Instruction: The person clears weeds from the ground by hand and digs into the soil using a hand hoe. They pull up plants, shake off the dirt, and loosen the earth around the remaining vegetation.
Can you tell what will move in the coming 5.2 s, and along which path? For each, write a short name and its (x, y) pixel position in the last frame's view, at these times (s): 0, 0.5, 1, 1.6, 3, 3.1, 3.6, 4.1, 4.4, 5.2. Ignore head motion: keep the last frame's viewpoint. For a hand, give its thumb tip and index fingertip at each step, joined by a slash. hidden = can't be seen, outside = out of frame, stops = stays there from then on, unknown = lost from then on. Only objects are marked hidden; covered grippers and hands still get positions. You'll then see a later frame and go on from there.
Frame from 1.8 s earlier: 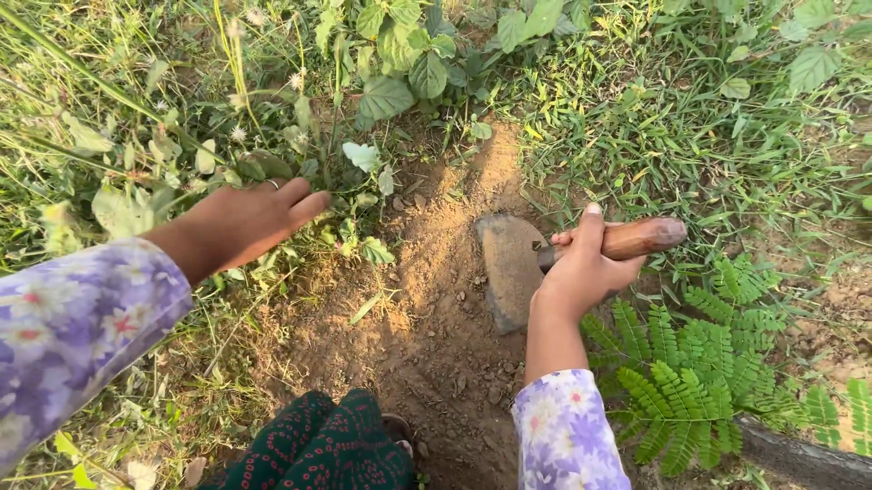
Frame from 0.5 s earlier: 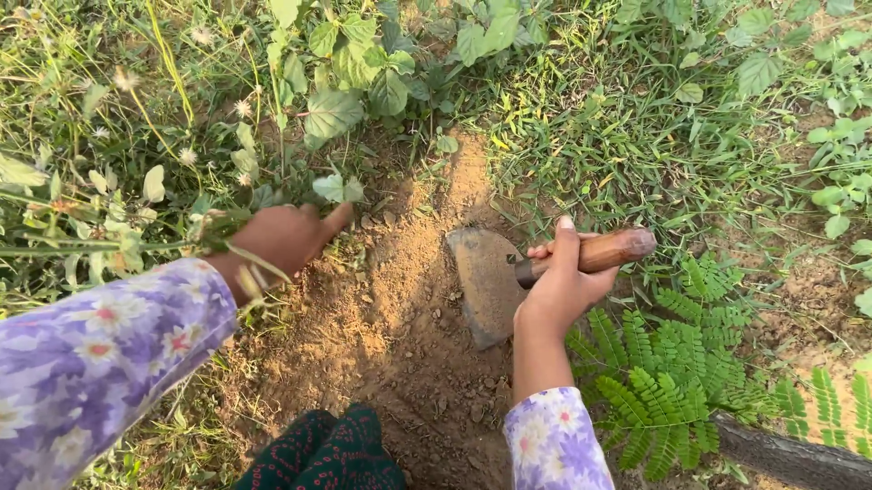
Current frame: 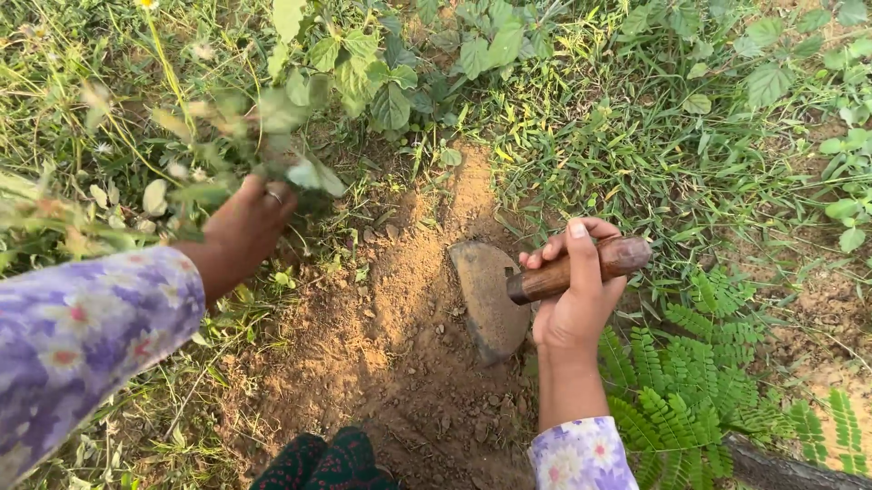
hand hoe with wooden handle: (519, 289) (525, 290) (548, 230) (378, 178) (468, 124) (406, 160) (505, 119) (357, 134) (286, 229) (298, 217)
bunch of small-leaved weeds: (225, 170) (161, 203) (131, 210) (141, 223) (115, 253) (111, 257) (115, 260) (121, 280) (111, 283) (20, 370)
left hand: (233, 238)/(260, 217) (208, 241)/(208, 223) (188, 248)/(207, 233) (195, 282)/(208, 228) (160, 294)/(166, 282) (161, 303)/(173, 285) (167, 305)/(164, 291) (163, 323)/(170, 304) (168, 324)/(169, 304) (53, 416)/(71, 376)
right hand: (576, 227)/(578, 228) (595, 230)/(594, 236) (624, 138)/(631, 165) (430, 104)/(448, 124) (530, 57)/(538, 89) (468, 102)/(488, 119) (613, 65)/(599, 91) (410, 65)/(439, 81) (361, 163)/(369, 166) (327, 149)/(354, 161)

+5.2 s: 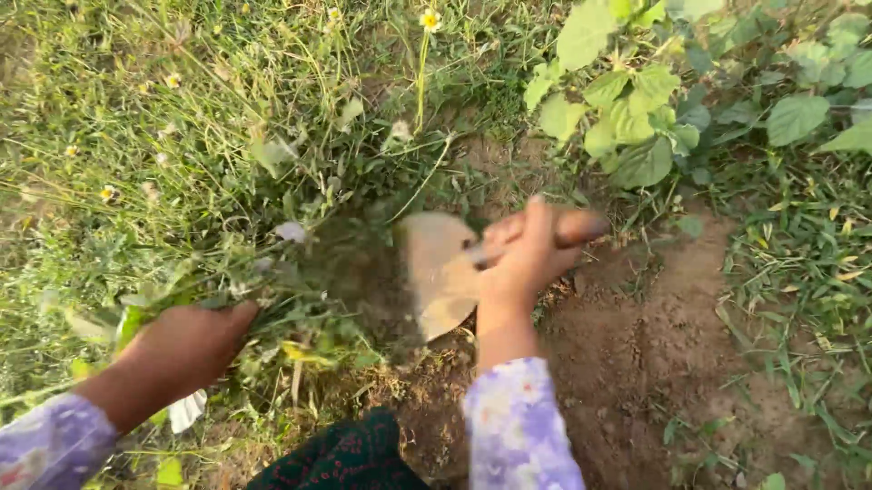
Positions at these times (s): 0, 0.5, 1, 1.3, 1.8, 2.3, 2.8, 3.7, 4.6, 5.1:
hand hoe with wooden handle: (477, 256) (424, 321) (480, 312) (461, 329) (481, 336) (463, 338) (464, 335) (580, 325) (565, 319) (561, 318)
bunch of small-leaved weeds: (225, 293) (234, 304) (273, 321) (281, 305) (290, 268) (127, 126) hidden hidden hidden hidden
left hand: (232, 338)/(252, 310) (249, 349)/(262, 304) (348, 423)/(377, 323) (318, 365)/(354, 288) (308, 278)/(305, 270) (139, 220)/(171, 132) (272, 196)/(248, 179) (311, 312)/(390, 302) (329, 427)/(343, 351) (307, 381)/(314, 372)
right hand: (531, 198)/(555, 219) (473, 277)/(492, 295) (527, 266)/(540, 287) (504, 277)/(518, 295) (531, 275)/(553, 297) (520, 265)/(545, 287) (518, 263)/(544, 281) (647, 284)/(654, 303) (614, 283)/(632, 299) (603, 275)/(628, 289)

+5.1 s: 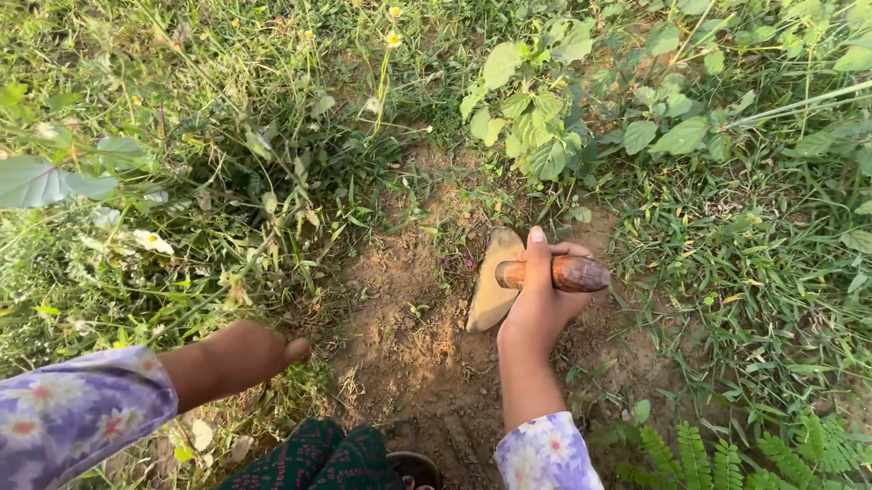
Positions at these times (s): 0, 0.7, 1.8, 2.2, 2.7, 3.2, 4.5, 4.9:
hand hoe with wooden handle: (507, 275) (400, 290) (417, 310) (441, 298) (470, 298) (543, 297) (615, 312) (619, 276)
small tuft of grass: (293, 357) (190, 394) (231, 202) hidden hidden hidden hidden hidden
left hand: (272, 359)/(278, 351) (199, 392)/(188, 400) (237, 149)/(204, 139) (206, 112)/(220, 55) (271, 99)/(327, 101) (397, 223)/(438, 206) (488, 220)/(531, 183) (535, 274)/(589, 244)
right hand: (540, 236)/(560, 249) (485, 229)/(471, 254) (484, 250)/(484, 267) (525, 247)/(518, 270) (561, 253)/(551, 273) (645, 267)/(628, 291) (656, 292)/(697, 305) (608, 251)/(672, 257)

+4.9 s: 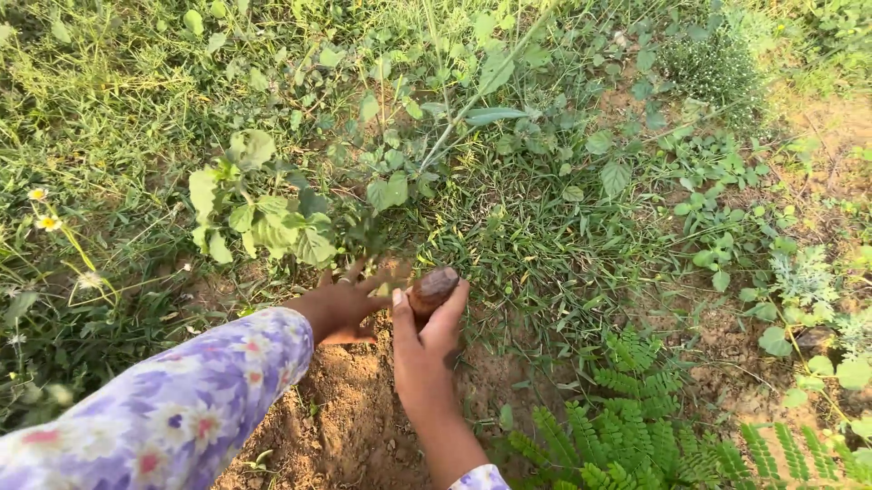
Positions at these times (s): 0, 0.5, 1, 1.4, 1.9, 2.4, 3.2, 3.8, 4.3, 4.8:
hand hoe with wooden handle: (421, 310) (429, 310) (429, 306) (430, 308) (473, 289) (378, 245) (421, 181) (385, 164) (357, 181) (349, 199)
broad-leaved weed plant: (262, 207) (276, 208) (252, 258) (284, 274) (289, 271) (282, 266) (281, 262) (275, 276) (266, 287) (238, 306)
left hand: (373, 340)/(402, 289) (309, 291)/(350, 261) (271, 288)/(292, 265) (282, 281)/(278, 278) (287, 294)/(283, 287) (287, 298)/(287, 293) (287, 299)/(283, 291) (275, 307)/(278, 299) (278, 312)/(279, 301) (262, 335)/(265, 322)
right hand: (400, 297)/(450, 273) (415, 294)/(449, 273) (426, 290)/(460, 270) (428, 292)/(477, 271) (508, 206)/(520, 227) (408, 185)/(427, 203) (458, 97)/(473, 117) (389, 80)/(407, 95) (348, 88)/(366, 105) (332, 119)/(365, 109)

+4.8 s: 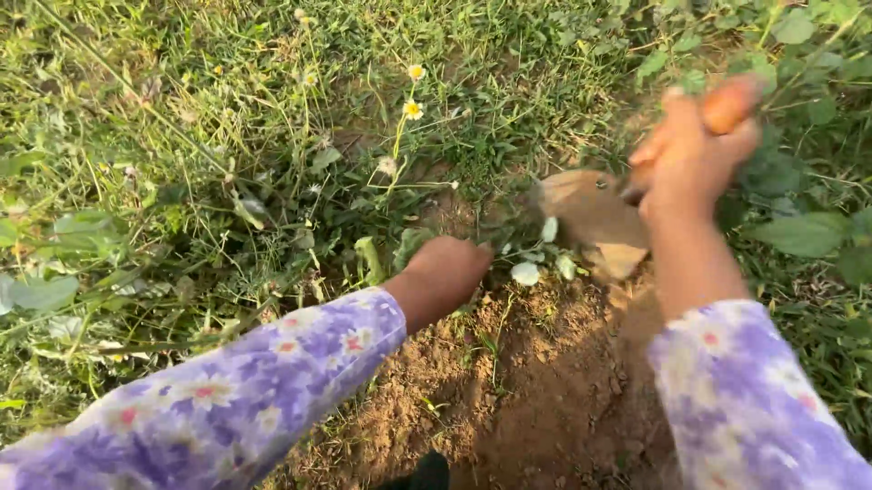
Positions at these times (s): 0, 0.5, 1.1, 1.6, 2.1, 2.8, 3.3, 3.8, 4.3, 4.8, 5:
hand hoe with wooden handle: (632, 189) (569, 218) (602, 243) (588, 253) (671, 249) (557, 301) (531, 311) (526, 320) (529, 330) (575, 297) (537, 313)
broad-leaved weed plant: (490, 252) (458, 225) (511, 343) (491, 305) (478, 309) (468, 331) (443, 283) (442, 278) (442, 265) (437, 268) (444, 276)
left hand: (464, 272)/(471, 262) (428, 246)/(439, 236) (501, 324)/(511, 316) (494, 344)/(473, 320) (458, 344)/(460, 333) (444, 344)/(438, 336) (433, 313)/(440, 281) (429, 306)/(433, 282) (437, 296)/(436, 260) (429, 299)/(429, 275) (430, 307)/(430, 282)
right hand: (683, 91)/(731, 93) (612, 145)/(640, 157) (600, 198)/(624, 211) (576, 220)/(602, 229) (810, 170)/(799, 194) (618, 240)/(641, 259) (589, 258)/(603, 274) (580, 269)/(606, 276) (586, 287)/(618, 295) (657, 254)/(669, 269) (594, 263)/(636, 279)

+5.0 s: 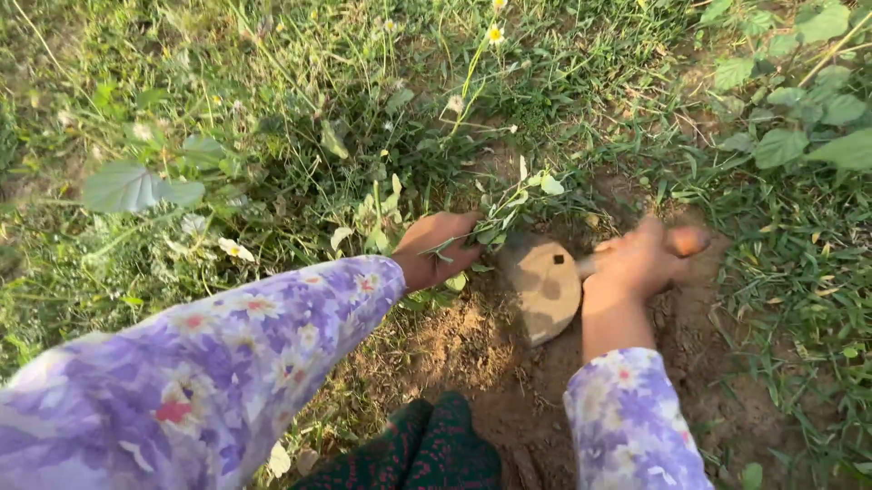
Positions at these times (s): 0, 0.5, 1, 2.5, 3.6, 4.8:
hand hoe with wooden handle: (585, 267) (565, 276) (549, 287) (617, 257) (603, 250) (602, 251)
broad-leaved weed plant: (493, 220) (479, 209) (484, 209) (464, 216) (502, 297) (454, 186)
left hand: (478, 249)/(480, 227) (474, 234)/(469, 218) (480, 233)/(476, 219) (460, 257)/(450, 225) (462, 301)/(485, 277) (439, 163)/(442, 153)
right hand: (650, 217)/(695, 235) (644, 229)/(663, 246) (611, 232)/(629, 252) (723, 209)/(729, 233) (668, 187)/(707, 204) (661, 190)/(685, 211)

